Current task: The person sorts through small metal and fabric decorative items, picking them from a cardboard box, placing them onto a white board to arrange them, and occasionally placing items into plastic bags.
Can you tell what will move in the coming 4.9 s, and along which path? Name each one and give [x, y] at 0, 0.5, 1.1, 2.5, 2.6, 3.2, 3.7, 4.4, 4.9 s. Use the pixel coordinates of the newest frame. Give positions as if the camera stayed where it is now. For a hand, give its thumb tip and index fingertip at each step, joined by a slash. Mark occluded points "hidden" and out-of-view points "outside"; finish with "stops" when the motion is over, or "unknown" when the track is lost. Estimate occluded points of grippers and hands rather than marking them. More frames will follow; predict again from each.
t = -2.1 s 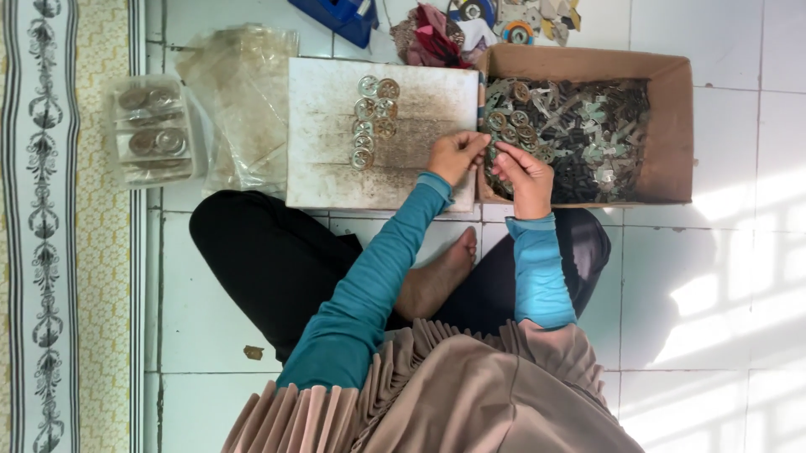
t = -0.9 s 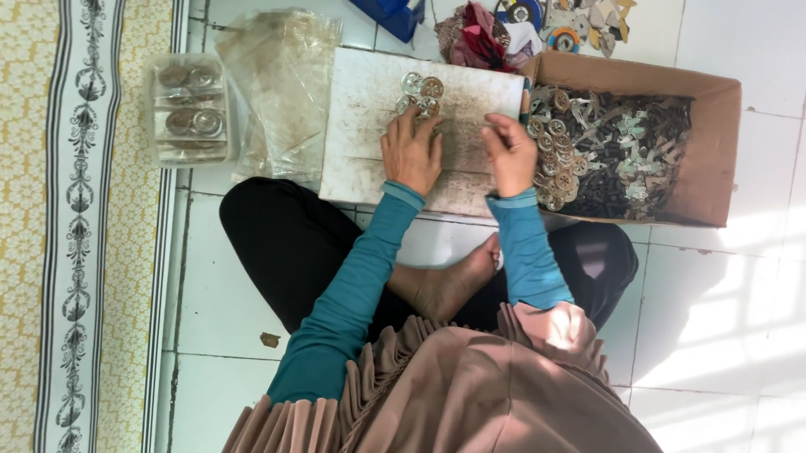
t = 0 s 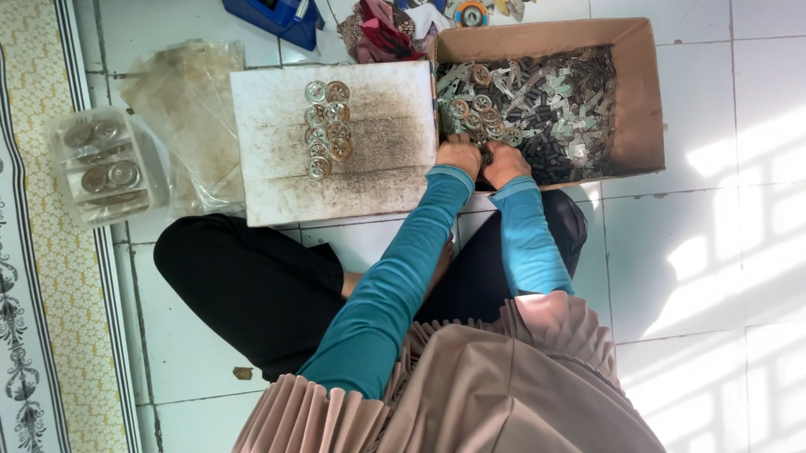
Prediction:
round silver ornament: [485, 154] [482, 152] [490, 142] [332, 171] [331, 172] [339, 177] [345, 182] stops
left hand: [468, 160]/[464, 160] [469, 157]/[465, 158] [490, 145]/[485, 137] [324, 197]/[327, 186] [324, 198]/[328, 188] [215, 174]/[209, 163] [211, 180]/[188, 171] [192, 161]/[166, 151] [207, 160]/[183, 154]
right hand: [493, 163]/[489, 144] [488, 163]/[485, 142] [494, 146]/[501, 137] [344, 166]/[345, 155] [342, 165]/[343, 153] [277, 169]/[267, 163] [232, 176]/[222, 168] [223, 171]/[218, 168] [177, 82]/[163, 62]

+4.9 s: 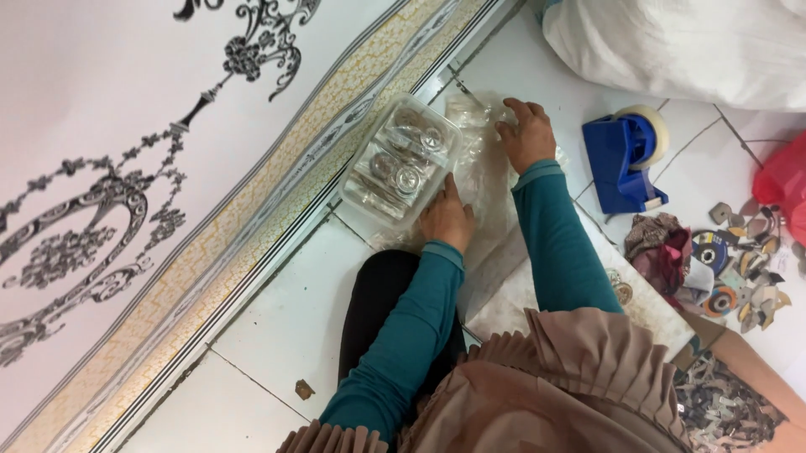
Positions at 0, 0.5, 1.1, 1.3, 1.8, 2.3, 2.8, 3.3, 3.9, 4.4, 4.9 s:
clear plastic bag: hidden [487, 140] [519, 181] [523, 243] [497, 340] [532, 387] [529, 362] [526, 368] [536, 397] [594, 390] [636, 423]
round silver ornament: [560, 342] [560, 342] [560, 342] [560, 342] [560, 342] [564, 344] [556, 334] [583, 386] [588, 351] hidden hidden
left hand: [466, 207]/[447, 177] [474, 208]/[453, 177] [496, 199]/[490, 161] [540, 253]/[539, 207] [470, 335]/[496, 326] [516, 379]/[527, 405] [490, 375]/[509, 386] [496, 379]/[517, 371] [507, 389]/[537, 376] [571, 384]/[604, 367] [607, 408]/[656, 397]
right hand: [500, 125]/[506, 102] [493, 90]/[496, 88] [523, 222]/[535, 224] [514, 257]/[524, 262] [488, 364]/[488, 363] [573, 356]/[600, 346] [550, 341]/[577, 335] [581, 398]/[607, 377] [598, 354]/[606, 339] [550, 333]/[565, 312] [554, 337]/[567, 328]

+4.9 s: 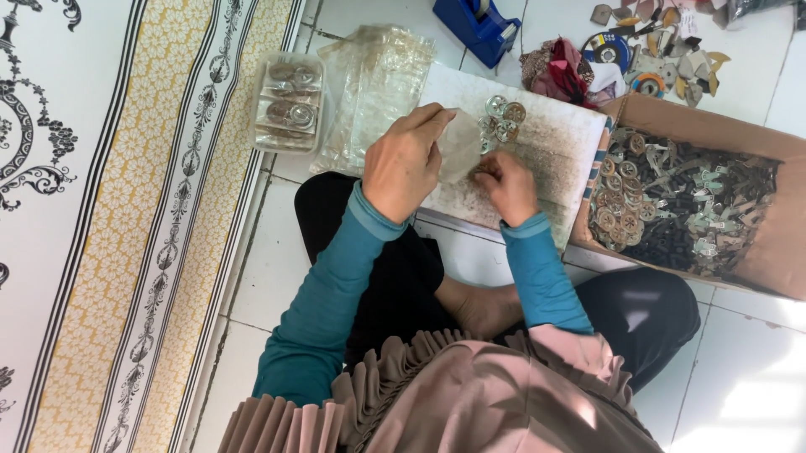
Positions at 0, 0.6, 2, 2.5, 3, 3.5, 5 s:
clear plastic bag: [458, 145] [475, 136] [473, 144] [481, 145] [473, 134] [483, 146] [470, 136]
round silver ornament: [485, 145] hidden [502, 142] [486, 134] hidden hidden hidden
round bronze ornament: hidden hidden [517, 147] [491, 137] hidden hidden hidden
left hand: [432, 145]/[454, 112] [440, 136]/[471, 107] [448, 133]/[475, 109] [456, 129]/[492, 106] [452, 123]/[484, 87] [461, 131]/[501, 108] [449, 118]/[485, 95]
right hand: [474, 174]/[482, 161] [512, 110]/[503, 99] [493, 147]/[507, 137] [495, 140]/[512, 116] [512, 121]/[527, 92] [503, 132]/[519, 113] [489, 126]/[495, 123]

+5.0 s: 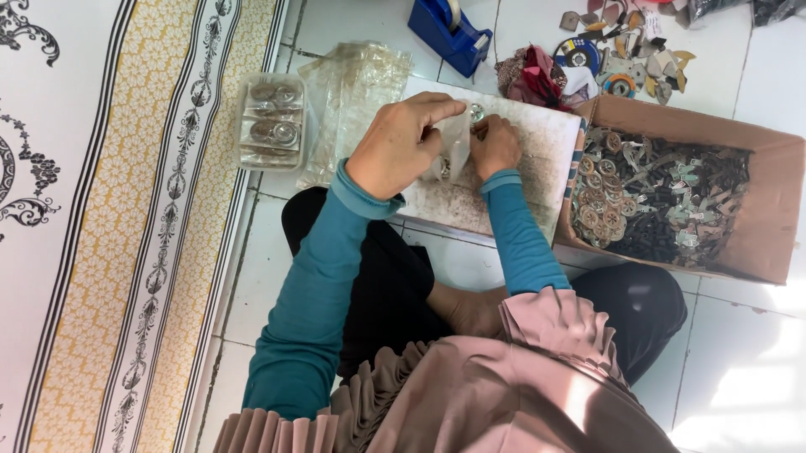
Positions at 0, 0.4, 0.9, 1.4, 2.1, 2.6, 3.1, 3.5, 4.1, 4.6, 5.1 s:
clear plastic bag: [452, 146] [447, 148] [447, 155] [453, 153] [467, 155] [517, 154] [507, 105] [494, 173] [494, 183] [487, 213] [475, 225]
round silver ornament: [480, 130] [478, 129] [478, 115] [473, 109] hidden hidden hidden hidden hidden hidden hidden
round silver ornament: [476, 113] [476, 113] [473, 113] [421, 125] hidden hidden hidden hidden hidden hidden hidden
left hand: [430, 129]/[463, 106] [428, 134]/[454, 112] [426, 134]/[455, 113] [431, 126]/[465, 106] [453, 117]/[482, 108] [420, 171]/[435, 152] [443, 193]/[449, 180] [434, 192]/[440, 179] [492, 125]/[493, 115] [478, 183]/[484, 175] [454, 179]/[458, 159]
right hand: [473, 134]/[479, 131] [467, 133]/[477, 128] [472, 115]/[480, 109] [464, 113]/[490, 85] [490, 153]/[501, 140] [511, 163]/[508, 154] [529, 82]/[532, 79] [498, 237]/[498, 238] [535, 143]/[536, 124] [506, 170]/[518, 149] [482, 184]/[494, 170]

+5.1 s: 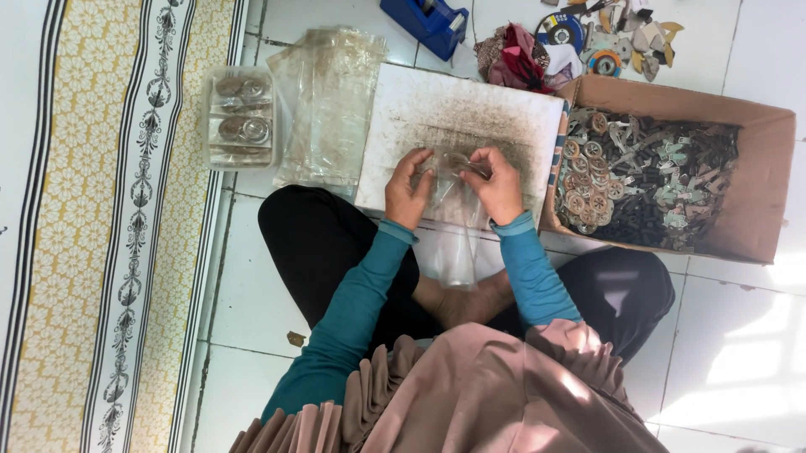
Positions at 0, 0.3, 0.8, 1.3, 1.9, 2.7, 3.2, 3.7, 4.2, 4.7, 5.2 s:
clear plastic bag: [452, 216] [453, 220] [467, 246] [445, 223] [442, 222] [443, 217] [449, 221] [444, 227] [450, 223] [451, 230] [460, 220]
left hand: [428, 171]/[430, 149] [444, 171]/[450, 168] [450, 193]/[452, 188] [452, 198]/[445, 161] [444, 185]/[441, 170] [436, 194]/[430, 178] [444, 194]/[445, 187] [450, 198]/[440, 179] [440, 191]/[439, 172] [445, 199]/[440, 176] [430, 180]/[419, 159]
right hand: [458, 173]/[470, 159] [460, 192]/[476, 160] [477, 191]/[484, 161] [477, 192]/[481, 168] [470, 188]/[474, 174] [466, 199]/[468, 175] [460, 201]/[458, 186] [472, 197]/[479, 156] [449, 207]/[454, 166] [448, 195]/[458, 164] [472, 200]/[482, 157]

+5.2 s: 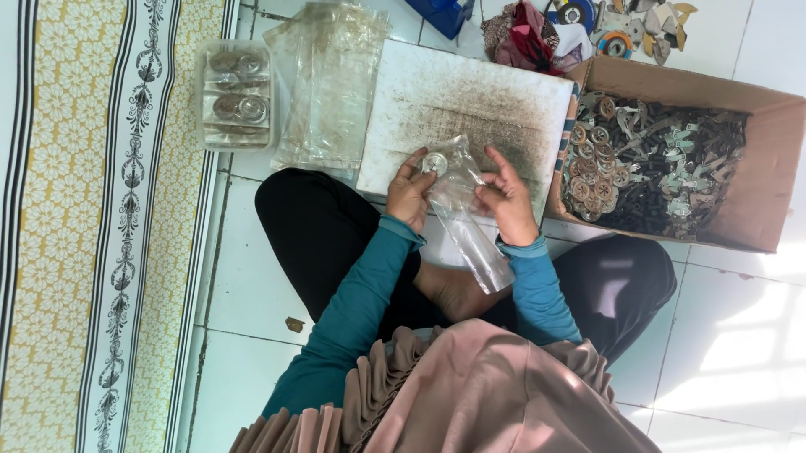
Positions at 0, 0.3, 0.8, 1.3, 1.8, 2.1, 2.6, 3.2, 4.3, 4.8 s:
clear plastic bag: [466, 211] [470, 186] [462, 190] [458, 189] [456, 186] [457, 186] [452, 184] [455, 181] [462, 185] [465, 187]
left hand: [436, 169]/[424, 147] [445, 140]/[443, 106] [443, 127]/[453, 100] [459, 156]/[463, 122] [444, 156]/[454, 126] [456, 158]/[466, 127] [455, 182]/[464, 151] [444, 216]/[461, 198] stops
right hand: [479, 191]/[491, 147] [486, 170]/[503, 134] [484, 173]/[494, 144] [485, 188]/[483, 168] [426, 223]/[432, 186] [468, 210]/[463, 192] [495, 206]/[476, 191] [475, 223]/[466, 210] [500, 245]/[486, 233] [497, 249]/[484, 254]

